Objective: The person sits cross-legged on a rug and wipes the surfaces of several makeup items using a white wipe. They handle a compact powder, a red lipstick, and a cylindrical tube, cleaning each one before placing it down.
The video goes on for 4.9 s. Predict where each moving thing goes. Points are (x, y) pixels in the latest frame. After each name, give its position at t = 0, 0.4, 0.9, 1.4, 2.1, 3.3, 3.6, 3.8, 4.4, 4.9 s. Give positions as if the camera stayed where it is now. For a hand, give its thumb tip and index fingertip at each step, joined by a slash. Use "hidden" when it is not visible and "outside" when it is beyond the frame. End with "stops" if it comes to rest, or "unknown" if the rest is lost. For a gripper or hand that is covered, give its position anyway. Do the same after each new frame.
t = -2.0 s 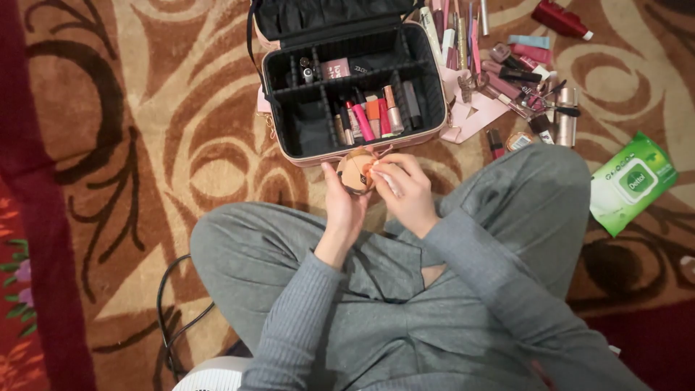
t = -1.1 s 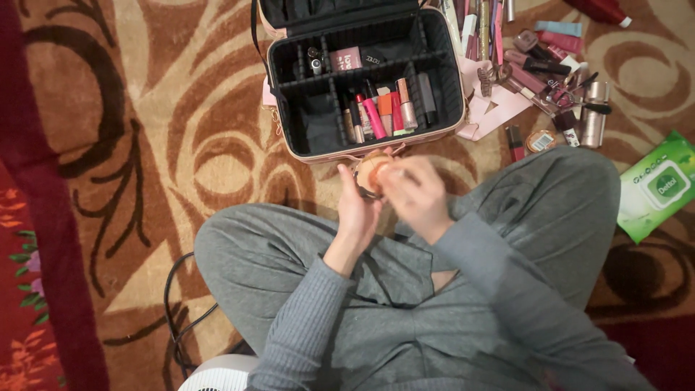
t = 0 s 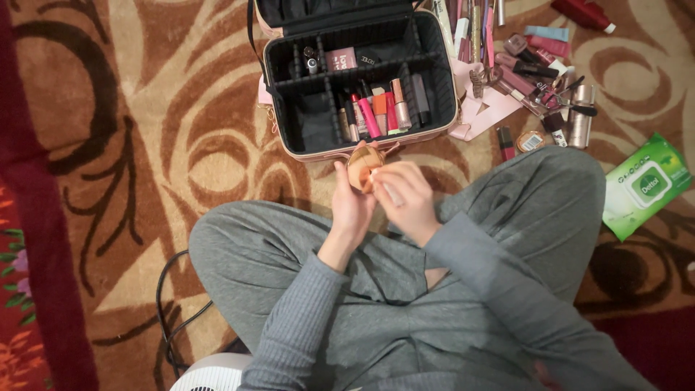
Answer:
round beige powder compact: (364, 171) (370, 170) (378, 175) (374, 174) (373, 177) (365, 174) (364, 170) (364, 176) (367, 173) (362, 168)
white wipe: (388, 187) (398, 170) (403, 167) (393, 178) (393, 171) hidden hidden (376, 160) (393, 155) (387, 151)
left hand: (338, 161)/(364, 145) (343, 154)/(370, 145) (363, 162)/(381, 150) (356, 153)/(382, 151) (359, 163)/(384, 159) (353, 162)/(378, 158) (346, 166)/(371, 156) (352, 166)/(377, 162) (349, 163)/(368, 146) (343, 162)/(370, 147)
right hand: (376, 179)/(374, 175) (388, 162)/(387, 157) (394, 159)/(394, 155) (381, 168)/(383, 164) (384, 162)/(384, 157) (383, 167)/(381, 164) (373, 185)/(370, 179) (377, 171)/(372, 161) (394, 157)/(388, 151) (392, 166)/(383, 155)

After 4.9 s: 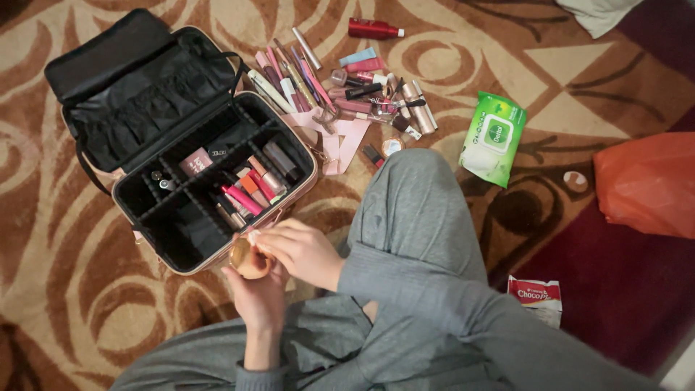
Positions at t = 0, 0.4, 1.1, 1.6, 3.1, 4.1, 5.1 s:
round beige powder compact: (250, 258) (260, 255) (255, 257) (255, 249) (262, 254) stops
white wipe: (255, 238) (251, 232) (245, 262) (280, 219) (251, 269) (275, 260) (266, 283)
left hand: (224, 266)/(250, 234) (234, 259)/(256, 240) (227, 258)/(248, 237) (216, 258)/(241, 230) (232, 256)/(246, 231) stops
right hand: (266, 249)/(254, 242) (262, 243)/(254, 238) (264, 274)/(254, 267) (277, 218)/(268, 212) (260, 270)/(250, 267) (269, 257)/(262, 251) (257, 289)/(249, 276)

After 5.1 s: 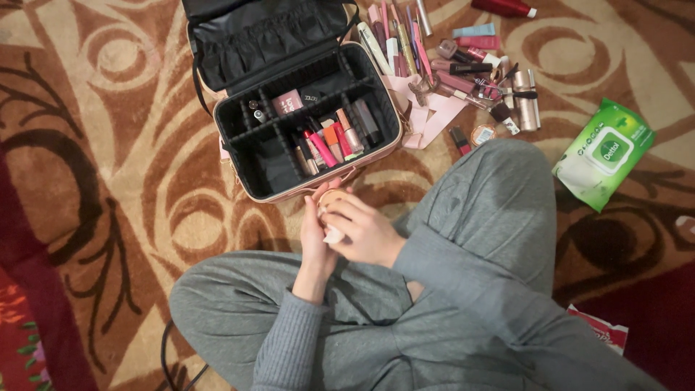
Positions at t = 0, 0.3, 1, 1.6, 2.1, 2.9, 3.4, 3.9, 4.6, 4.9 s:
white wipe: (332, 231) (337, 212) (330, 229) (331, 221) (337, 210) (334, 231) (333, 233) (331, 233) (334, 224) (334, 233)
right hand: (323, 234)/(320, 220) (334, 214)/(330, 200) (326, 231)/(322, 225) (327, 224)/(323, 215) (340, 212)/(334, 201) (339, 234)/(325, 225) (335, 235)/(324, 227) (327, 236)/(323, 223) (342, 214)/(325, 212) (342, 226)/(326, 222)

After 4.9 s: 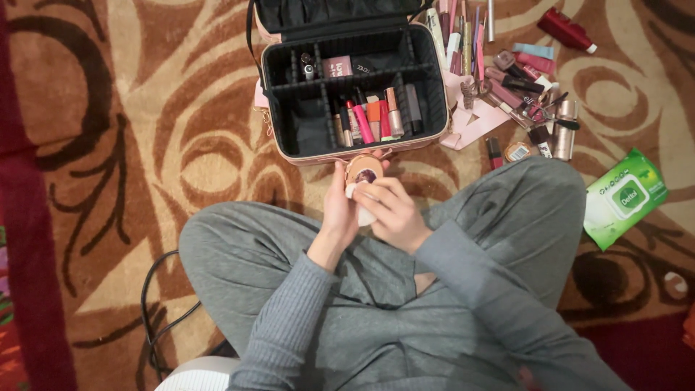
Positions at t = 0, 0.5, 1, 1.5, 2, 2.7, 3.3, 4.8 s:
white wipe: (362, 206) (366, 203) (383, 181) (396, 174) (366, 178) (349, 185) stops
left hand: (347, 151)/(371, 154) (345, 152)/(368, 153) (358, 165)/(359, 151) (346, 164)/(349, 174) (333, 161)/(363, 150) (331, 164)/(372, 152) (328, 164)/(371, 152) (327, 161)/(364, 148)
right hand: (370, 201)/(357, 193) (373, 198)/(361, 190) (385, 183)/(377, 167) (395, 177)/(397, 157) (372, 191)/(367, 176) (359, 198)/(352, 191) stops

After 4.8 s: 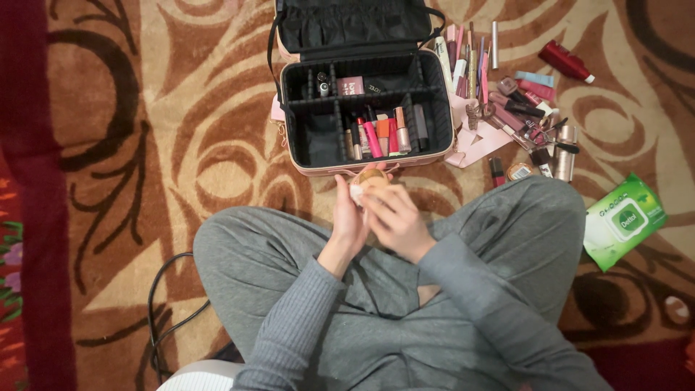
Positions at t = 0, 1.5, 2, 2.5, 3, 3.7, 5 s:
round beige powder compact: (374, 187) (371, 200) (371, 201) (366, 198) (364, 191) (362, 193) (341, 179)
white wipe: (356, 193) (372, 182) (377, 179) (376, 180) (372, 186) (374, 181) (430, 157)
left hand: (336, 171)/(372, 161) (353, 167)/(379, 180) (355, 170)/(375, 186) (341, 172)/(366, 180) (332, 165)/(369, 168) (329, 176)/(365, 177) (310, 165)/(338, 155)
right hand: (369, 207)/(359, 198) (378, 199)/(373, 192) (383, 194)/(378, 185) (383, 195)/(378, 186) (376, 201)/(371, 195) (380, 195)/(373, 189) (434, 156)/(435, 146)

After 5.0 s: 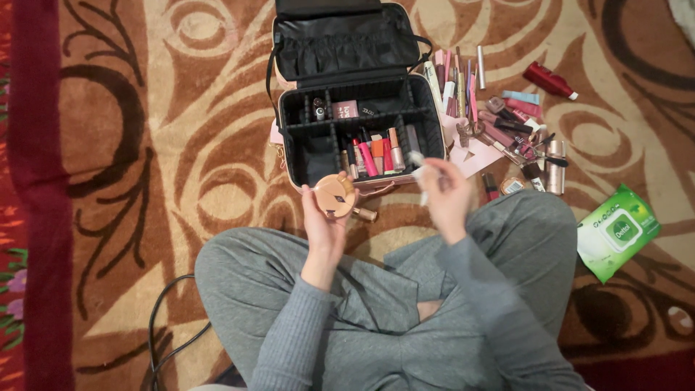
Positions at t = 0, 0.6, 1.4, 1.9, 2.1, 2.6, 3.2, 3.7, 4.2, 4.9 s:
round beige powder compact: (335, 197) (344, 197) (357, 226) (346, 222) stops
white wipe: (420, 174) (391, 218) (409, 208) (497, 158) (504, 181) (479, 180) (408, 206) (391, 203) (383, 203) (394, 198)
red lipstick with black cap: (490, 186) (490, 186) (490, 186) (490, 186) (490, 186) (469, 182) (385, 196) (379, 192) (384, 190) (383, 197)
left hand: (305, 184)/(332, 174) (342, 183)/(337, 177) (375, 231)/(342, 215) (399, 260)/(383, 251) (390, 243)/(371, 240) (398, 232)/(383, 227) (389, 207)/(393, 197) (383, 204)/(386, 190) (377, 204)/(389, 193) (376, 196)/(390, 201)
right hand: (423, 172)/(424, 162) (390, 216)/(386, 208) (411, 204)/(407, 198) (504, 154)/(492, 149) (497, 171)/(500, 165) (476, 166)/(480, 161) (406, 189)/(413, 182) (385, 203)/(383, 189) (382, 205)/(381, 201) (388, 195)/(392, 186)

